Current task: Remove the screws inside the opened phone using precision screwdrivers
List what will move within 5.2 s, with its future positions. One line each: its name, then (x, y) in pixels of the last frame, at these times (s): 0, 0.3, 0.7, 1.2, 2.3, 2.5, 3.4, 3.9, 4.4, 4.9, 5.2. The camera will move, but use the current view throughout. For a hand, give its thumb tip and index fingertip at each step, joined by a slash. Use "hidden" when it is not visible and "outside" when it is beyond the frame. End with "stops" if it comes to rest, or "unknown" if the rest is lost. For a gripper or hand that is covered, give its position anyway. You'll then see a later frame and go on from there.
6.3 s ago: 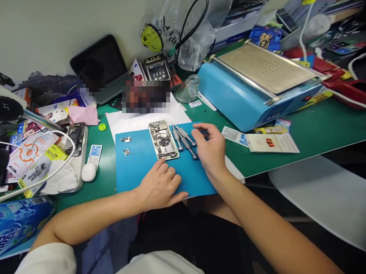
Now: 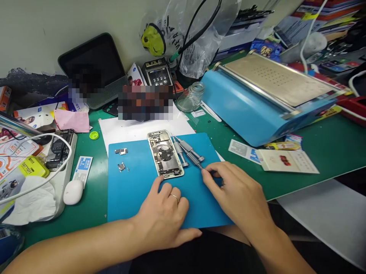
gray precision screwdriver: (196, 162) (196, 166) (227, 181) (234, 168) (203, 148) (204, 151) (185, 159) (188, 157) stops
right hand: (202, 170)/(204, 172) (204, 179)/(208, 178) (230, 174)/(226, 169) (218, 171)/(244, 147) (196, 148)/(214, 129) (194, 154)/(213, 135) (175, 167)/(184, 149) (177, 164)/(187, 146) stops

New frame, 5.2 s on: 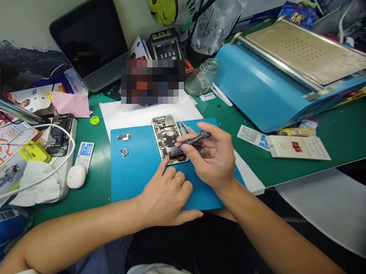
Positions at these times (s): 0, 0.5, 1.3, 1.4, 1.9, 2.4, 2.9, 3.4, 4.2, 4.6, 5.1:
gray precision screwdriver: (193, 141) (198, 139) (211, 145) (210, 145) (204, 145) stops
left hand: (205, 217)/(181, 192) (209, 207)/(181, 191) (177, 164)/(171, 155) (177, 164)/(172, 155) (177, 162)/(172, 159) (177, 162)/(170, 161) (178, 162)/(169, 162) (180, 164)/(172, 162) (177, 162)/(173, 162) stops
right hand: (182, 148)/(195, 126) (189, 144)/(207, 121) (200, 149)/(230, 124) (199, 148)/(226, 123) (194, 149)/(216, 124) (195, 150)/(217, 125) (193, 150)/(215, 125) (196, 149)/(221, 124) (196, 149)/(220, 124) (193, 150)/(220, 124) (190, 150)/(217, 125)

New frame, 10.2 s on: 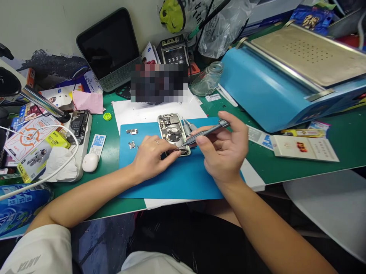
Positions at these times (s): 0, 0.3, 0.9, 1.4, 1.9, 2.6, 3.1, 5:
gray precision screwdriver: (204, 134) (204, 133) (197, 137) (193, 137) (194, 137) (195, 137) (192, 138) (207, 132)
left hand: (181, 152)/(177, 152) (181, 151)/(172, 142) (198, 200)/(184, 188) (198, 199)/(184, 183) (197, 198)/(184, 183) (197, 198)/(184, 183) (197, 198)/(184, 183) outside
right hand: (196, 138)/(218, 114) (197, 138)/(219, 113) (186, 145)/(206, 123) (186, 144)/(198, 125) (186, 143)/(201, 124) (188, 142)/(201, 123) (185, 144)/(196, 125) (193, 138)/(217, 113)

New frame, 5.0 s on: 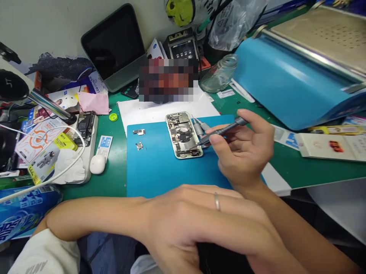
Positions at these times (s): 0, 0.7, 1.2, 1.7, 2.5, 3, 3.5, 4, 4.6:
right hand: (206, 138)/(235, 111) (203, 140)/(235, 113) (204, 139)/(236, 113) (205, 138)/(232, 111) (209, 136)/(240, 109) (208, 136)/(240, 108) (209, 136)/(239, 109) (205, 138)/(239, 107) (208, 137)/(244, 107)

